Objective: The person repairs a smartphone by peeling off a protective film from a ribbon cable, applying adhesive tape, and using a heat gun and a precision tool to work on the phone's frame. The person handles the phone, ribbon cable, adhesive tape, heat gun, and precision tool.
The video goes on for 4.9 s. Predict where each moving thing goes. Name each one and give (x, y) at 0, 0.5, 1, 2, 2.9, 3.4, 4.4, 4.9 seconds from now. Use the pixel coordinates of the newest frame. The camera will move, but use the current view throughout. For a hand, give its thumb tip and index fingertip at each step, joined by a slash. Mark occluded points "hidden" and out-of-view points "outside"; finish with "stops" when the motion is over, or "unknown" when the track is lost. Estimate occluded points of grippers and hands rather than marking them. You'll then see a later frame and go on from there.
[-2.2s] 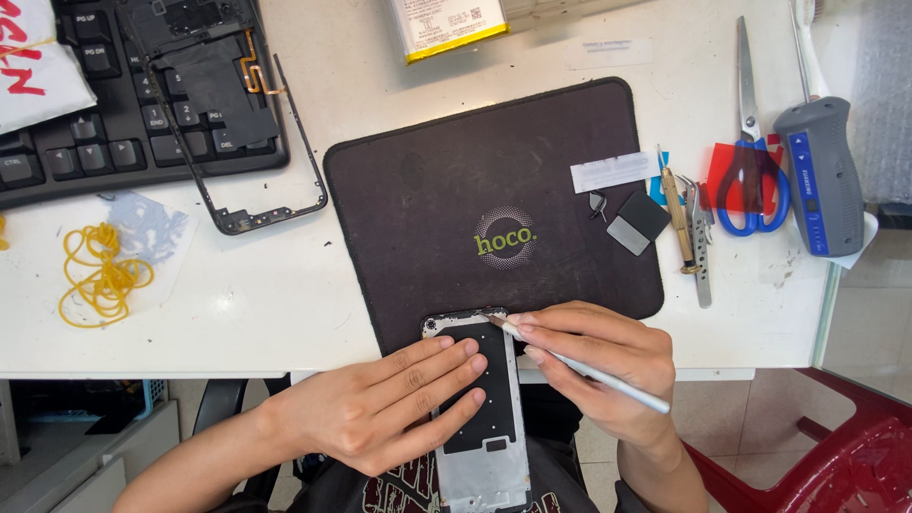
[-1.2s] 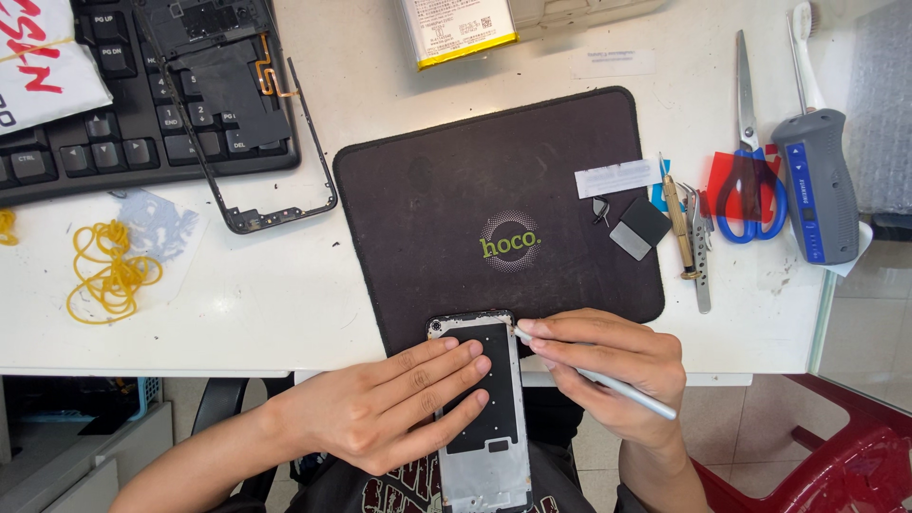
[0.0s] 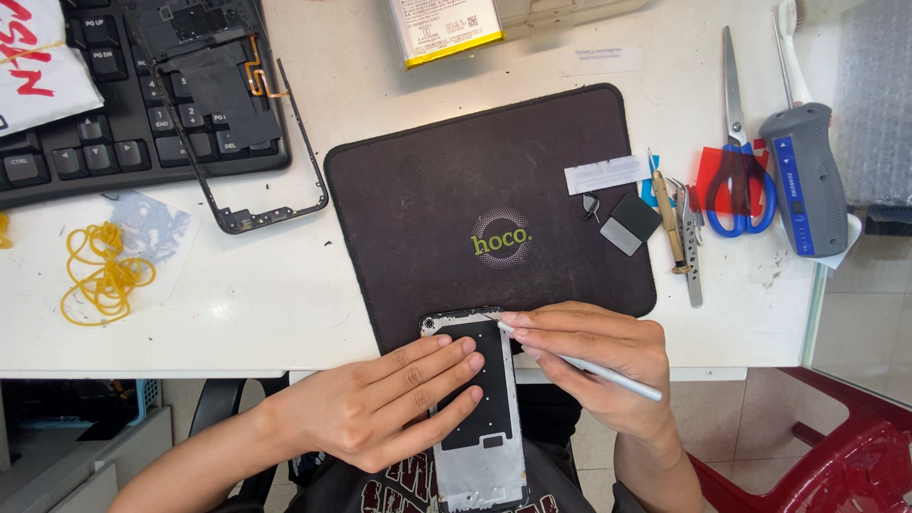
smartphone frame with black and silver plate: (475, 409) (474, 409) (473, 411) (475, 414) (477, 433) (476, 449) (472, 427) (471, 425)
silver precision knife: (574, 359) (575, 359) (563, 361) (576, 359) (654, 435) (625, 344) (545, 367) (554, 365)
left hand: (447, 411)/(470, 382) (447, 412)/(471, 384) (447, 410)/(471, 384) (445, 414)/(471, 385) (446, 428)/(468, 402) (440, 458)/(464, 430) (443, 424)/(464, 398) (440, 421)/(460, 394)
right hand: (533, 349)/(527, 330) (536, 351)/(527, 333) (518, 356)/(510, 337) (525, 353)/(524, 329) (672, 444)/(607, 365) (524, 349)/(522, 303) (514, 366)/(513, 342) (518, 359)/(521, 338)

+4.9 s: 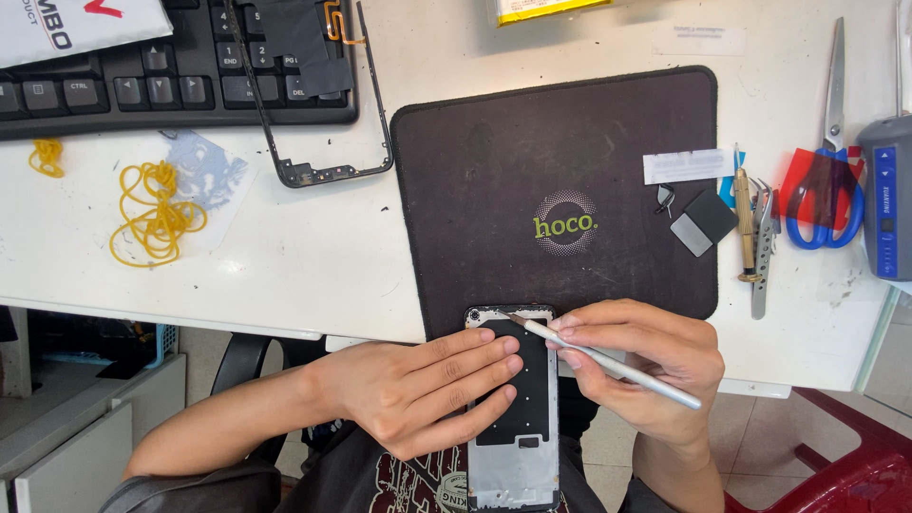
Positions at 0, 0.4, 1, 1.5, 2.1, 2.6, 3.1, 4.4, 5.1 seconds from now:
silver precision knife: (604, 359) (602, 355) (597, 357) (584, 364) (576, 364) (578, 364) (571, 363) (586, 362) (590, 361)
right hand: (566, 348)/(572, 327) (562, 343)/(567, 323) (557, 343)/(561, 325) (549, 347)/(555, 334) (542, 354)/(545, 336) (541, 349)/(544, 334) (536, 352)/(539, 334) (549, 345)/(550, 333) (548, 342)/(548, 324)

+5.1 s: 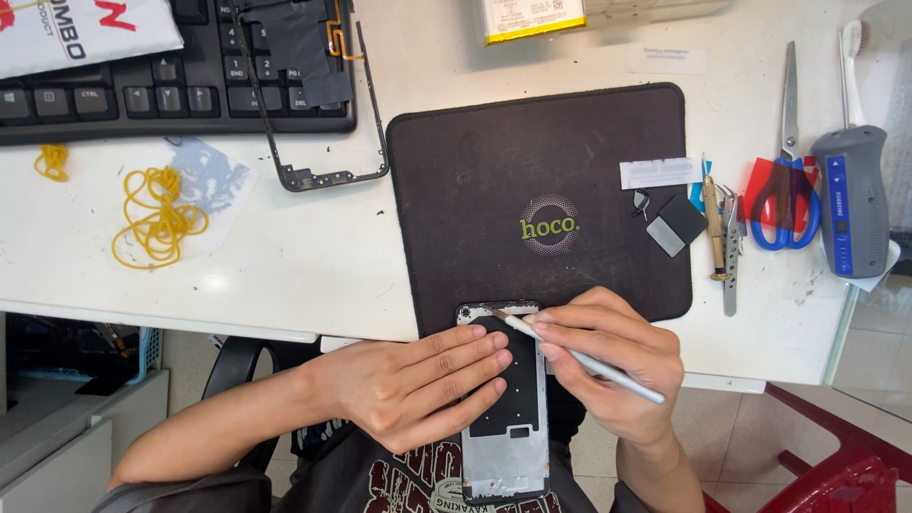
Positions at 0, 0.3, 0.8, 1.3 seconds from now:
smartphone frame with black and silver plate: (503, 402) (502, 403) (498, 427) (289, 436)
silver precision knife: (579, 356) (591, 356) (604, 377) (659, 416)
left hand: (471, 399)/(497, 372) (472, 397)/(496, 371) (462, 438)/(493, 412) (260, 451)/(278, 452)
right hand: (539, 339)/(540, 321) (549, 338)/(553, 322) (572, 346)/(573, 326) (616, 370)/(599, 340)

